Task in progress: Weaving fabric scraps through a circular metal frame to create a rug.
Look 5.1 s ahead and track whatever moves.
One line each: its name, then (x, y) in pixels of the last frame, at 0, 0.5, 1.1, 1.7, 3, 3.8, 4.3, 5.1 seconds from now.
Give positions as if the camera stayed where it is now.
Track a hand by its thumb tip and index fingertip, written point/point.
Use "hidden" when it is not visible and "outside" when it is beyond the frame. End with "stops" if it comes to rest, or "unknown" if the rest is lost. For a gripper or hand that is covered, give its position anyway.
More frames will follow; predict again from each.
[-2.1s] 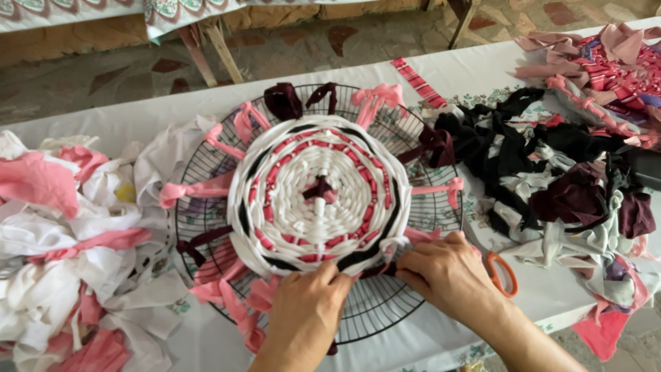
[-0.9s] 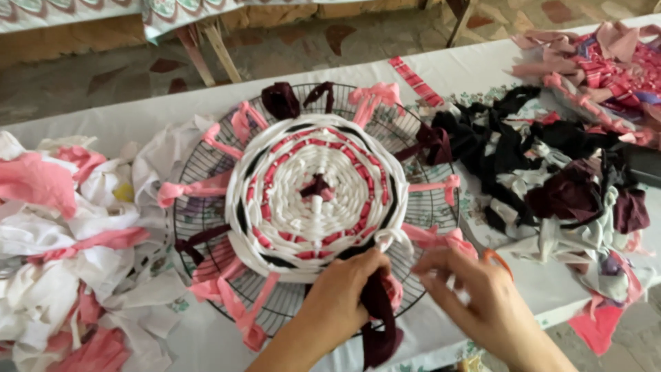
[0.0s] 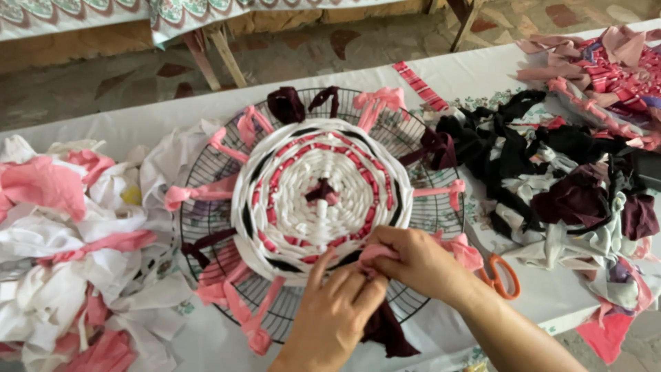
maroon fabric strip: (386, 329) (367, 310) (365, 321) (362, 319) (348, 334) (354, 333) (335, 333) (399, 302)
short pink fabric strip: (376, 254) (330, 253) (391, 290) (371, 282) (403, 260) (412, 274) (409, 292) (430, 238)
left hand: (376, 295)/(379, 278) (373, 302)/(372, 269) (350, 319)/(359, 294) (346, 309)/(357, 289) (316, 312)/(333, 305) (346, 345)/(363, 319) (329, 339)/(335, 332) (334, 342)/(338, 326)
right hand: (378, 266)/(369, 257) (391, 306)/(393, 287) (405, 296)/(394, 279) (382, 301)/(398, 292) (426, 249)/(415, 237) (394, 283)/(416, 283) (398, 311)/(402, 297) (435, 312)/(419, 303)

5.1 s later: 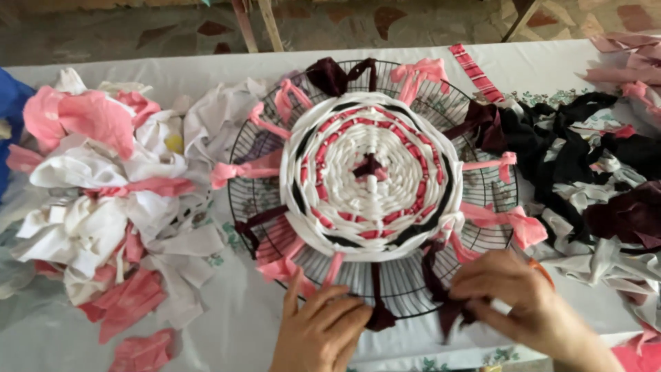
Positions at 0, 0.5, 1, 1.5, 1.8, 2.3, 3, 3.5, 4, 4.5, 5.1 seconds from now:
maroon fabric strip: (444, 295) (507, 257) stops
maroon fabric strip: (379, 305) (399, 328) (407, 316) (422, 324) (426, 328) (424, 320) (416, 308) (407, 302) (406, 302) (410, 298) (379, 285)
left hand: (361, 323)/(369, 308) (371, 324)/(356, 329) (367, 309)/(367, 306) (415, 306)/(418, 308) (423, 315)/(417, 301) (413, 309)/(416, 300) (403, 310)/(409, 296) (383, 303)/(387, 294) (377, 295)/(382, 299) (393, 314)/(392, 316) (324, 272)/(319, 267)
right hand: (472, 310)/(457, 299) (400, 316)/(374, 302) (412, 324)/(410, 308) (431, 320)/(433, 316) (427, 323)/(427, 316) (433, 317)/(427, 311) (429, 322)/(422, 315) (432, 322)/(427, 318) (432, 323)/(425, 316) (427, 321)/(424, 316) (432, 318)/(425, 314)

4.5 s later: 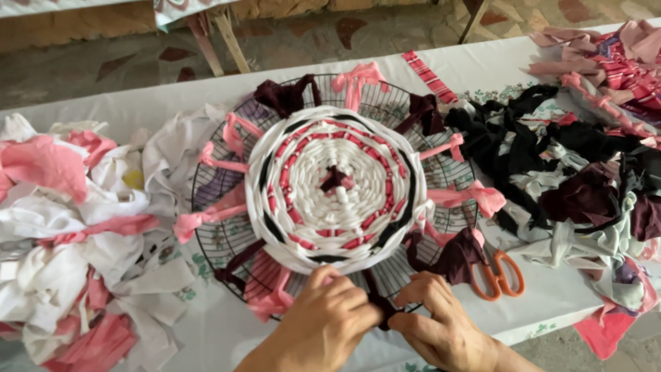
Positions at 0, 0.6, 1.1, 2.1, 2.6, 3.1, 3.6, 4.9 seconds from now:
maroon fabric strip: (456, 256) (456, 256) (456, 256) (456, 256) (456, 256) (440, 269) (417, 287) (396, 295)
maroon fabric strip: (380, 305) (349, 296) (383, 308) (380, 316) (378, 316) (363, 320) hidden (356, 291)
left hand: (364, 323)/(363, 325) (292, 291)/(287, 287) (374, 291)/(377, 289) (362, 264)/(370, 260) (365, 300)/(360, 307) (379, 339)/(379, 301) (380, 312)/(380, 310) (395, 320)/(408, 292)
right hand: (398, 326)/(394, 321) (405, 322)/(396, 319) (402, 321)/(395, 308) (398, 323)/(388, 313) (395, 327)/(391, 315) (459, 295)/(451, 268) (451, 301)/(446, 288) (382, 274)/(373, 253)

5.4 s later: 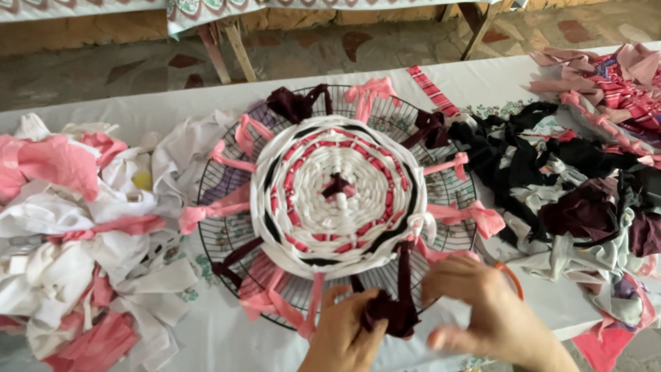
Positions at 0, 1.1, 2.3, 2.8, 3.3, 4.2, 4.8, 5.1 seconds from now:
maroon fabric strip: (403, 300) (371, 273) (376, 267) (380, 241) (376, 234) (398, 294) (373, 307) (376, 333)
maroon fabric strip: (374, 306) (426, 263) (415, 268) (393, 283) (390, 289) (400, 299) (407, 307) (413, 289)
left hand: (385, 324)/(385, 302) (368, 307)/(355, 248) (337, 287)/(352, 265) (389, 251)/(385, 249) (375, 229)/(370, 226) (397, 301)/(405, 276) (383, 298)/(378, 296) (378, 325)/(381, 319)
right hand: (421, 345)/(430, 314) (425, 275)/(432, 247) (437, 274)/(438, 271) (414, 314)/(405, 306) (410, 331)/(399, 321) (414, 318)/(403, 275) (419, 322)/(416, 315) (428, 266)/(423, 253)

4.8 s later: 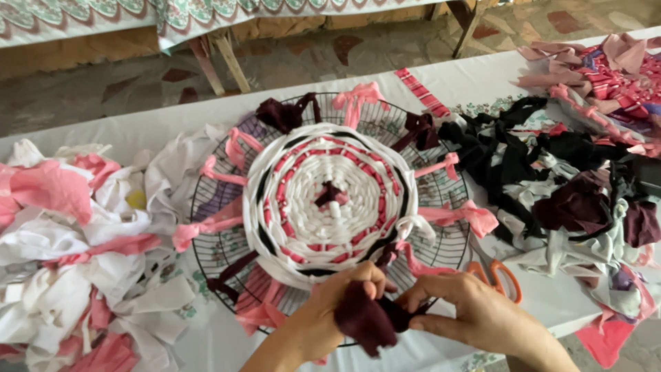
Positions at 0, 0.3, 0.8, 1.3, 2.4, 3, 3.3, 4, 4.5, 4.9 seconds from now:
maroon fabric strip: (364, 316) (370, 342) (374, 329) (373, 331) (377, 316) (377, 316) (374, 316) (369, 323) (345, 328) (336, 323)
maroon fabric strip: (401, 313) (405, 294) (396, 276) (364, 261) (373, 255) (389, 272) (401, 297) (401, 268) (398, 270) (395, 271)
left hand: (375, 306)/(371, 304) (374, 332)/(376, 327) (371, 318)/(373, 308) (372, 325)/(380, 297) (360, 304)/(373, 281) (358, 312)/(376, 283) (351, 313)/(373, 285) (341, 324)/(362, 300) (313, 327)/(321, 310) (308, 332)/(324, 309)
right hand: (414, 327)/(410, 320) (420, 271)/(415, 258) (396, 295)/(383, 288) (365, 268)/(373, 246) (391, 279)/(381, 261) (401, 306)/(406, 297) (417, 299)/(409, 291) (397, 277)/(402, 270) (415, 265)/(430, 269) (415, 274)/(427, 272)

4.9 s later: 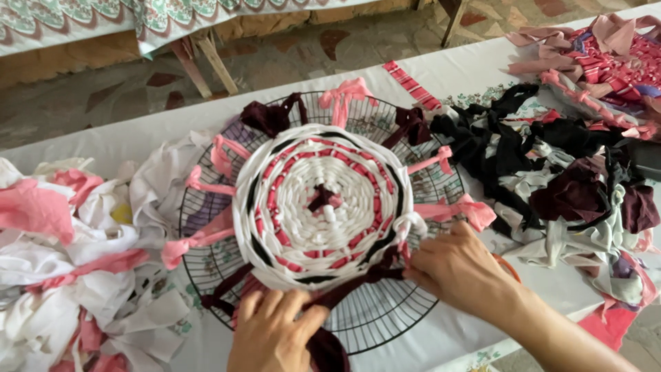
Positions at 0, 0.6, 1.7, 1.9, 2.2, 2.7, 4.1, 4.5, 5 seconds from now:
maroon fabric strip: (330, 331) (343, 325) (394, 291) stops
maroon fabric strip: (390, 273) (396, 289) (431, 266) stops
long pink fabric strip: hidden hidden (358, 330) (333, 325) (367, 359) (367, 356) (378, 346) (386, 359) (392, 361)
left hand: (304, 339)/(319, 314) (355, 311)/(334, 262) (343, 333)/(334, 333) (285, 327)/(279, 324) outside (335, 336)/(335, 338) (354, 329)/(357, 313) (377, 341)/(375, 338) (368, 343)/(376, 325)
right hand: (410, 274)/(422, 271) (382, 297)/(386, 256) (374, 349)/(373, 329) (379, 336)/(379, 329) (383, 354)/(382, 327) (401, 330)/(379, 322) outside (390, 341)/(388, 333) (402, 356)/(398, 351)

